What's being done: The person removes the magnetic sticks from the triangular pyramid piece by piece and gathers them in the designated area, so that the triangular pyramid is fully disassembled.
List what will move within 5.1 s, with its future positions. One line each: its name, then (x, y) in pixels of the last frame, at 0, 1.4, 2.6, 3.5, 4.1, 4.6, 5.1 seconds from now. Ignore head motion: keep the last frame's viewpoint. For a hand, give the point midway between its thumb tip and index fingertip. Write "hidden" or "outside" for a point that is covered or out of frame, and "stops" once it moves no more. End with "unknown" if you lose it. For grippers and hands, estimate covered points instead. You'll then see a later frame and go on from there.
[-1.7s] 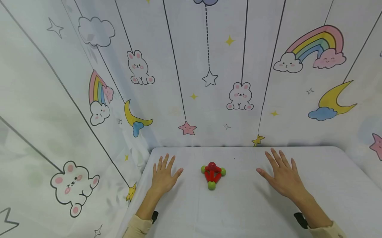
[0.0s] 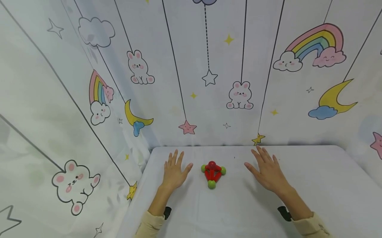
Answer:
red magnetic ball: (212, 165) (212, 165) (211, 164) (210, 163) (204, 161) (198, 161) (194, 164)
red magnetic stick: (212, 174) (212, 174) (211, 174) (210, 173) (206, 171) (202, 170) (201, 170)
right hand: (251, 158) (233, 164) (216, 167) (216, 166) (219, 164) (227, 161) (235, 162)

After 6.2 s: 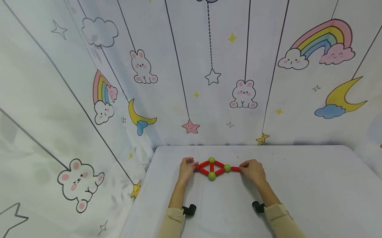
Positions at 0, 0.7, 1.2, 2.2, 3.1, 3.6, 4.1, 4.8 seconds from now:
right hand: (242, 170) (234, 162) (216, 162) (202, 166) (203, 169) stops

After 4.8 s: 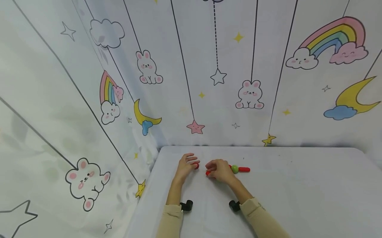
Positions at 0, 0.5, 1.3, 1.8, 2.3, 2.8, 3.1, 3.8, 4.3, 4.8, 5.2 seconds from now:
red magnetic ball: (196, 166) (190, 161) (183, 156) stops
left hand: (196, 159) (190, 157) (183, 152) (183, 152) (182, 152) (192, 160) (203, 167) (209, 171) (211, 174) (207, 172) (207, 172)
right hand: (208, 172) (210, 171) (219, 172) (220, 176) (219, 176) (220, 175) (219, 174) (219, 175) (220, 176) (219, 175) (218, 179)

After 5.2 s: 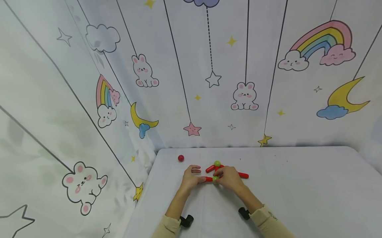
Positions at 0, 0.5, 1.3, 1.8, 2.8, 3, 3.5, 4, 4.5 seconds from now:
red magnetic stick: (208, 179) (199, 173) (188, 170) (183, 168) (173, 166) stops
left hand: (204, 174) (195, 169) (183, 167) (179, 164) (168, 163) (168, 163) (166, 161) (174, 166) (188, 168)

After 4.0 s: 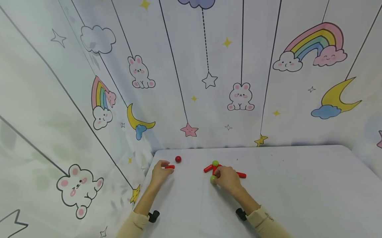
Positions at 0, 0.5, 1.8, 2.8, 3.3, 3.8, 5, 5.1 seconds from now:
red magnetic stick: hidden hidden (215, 188) (208, 182) (207, 180) (206, 180) (197, 177) (191, 175)
left hand: (172, 167) (185, 169) (209, 179) (204, 179) (201, 175) (199, 174) (190, 170) (185, 169)

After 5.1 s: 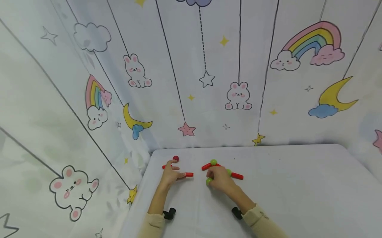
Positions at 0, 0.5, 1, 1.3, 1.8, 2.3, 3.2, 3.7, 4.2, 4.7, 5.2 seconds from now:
red magnetic stick: (189, 175) (172, 174) (166, 172) stops
green magnetic ball: (209, 181) (209, 182) (209, 181) (209, 182) (209, 181) (208, 181) (208, 181) (208, 183) (207, 182) (204, 181) (191, 167)
left hand: (182, 169) (166, 168) (158, 168) (158, 168) (156, 169) (158, 166) (197, 173) (205, 177) (209, 180) (206, 178) (192, 164)
right hand: (210, 181) (210, 182) (210, 182) (210, 182) (210, 182) (209, 181) (208, 180) (216, 172) (228, 168) (227, 172) (227, 172)

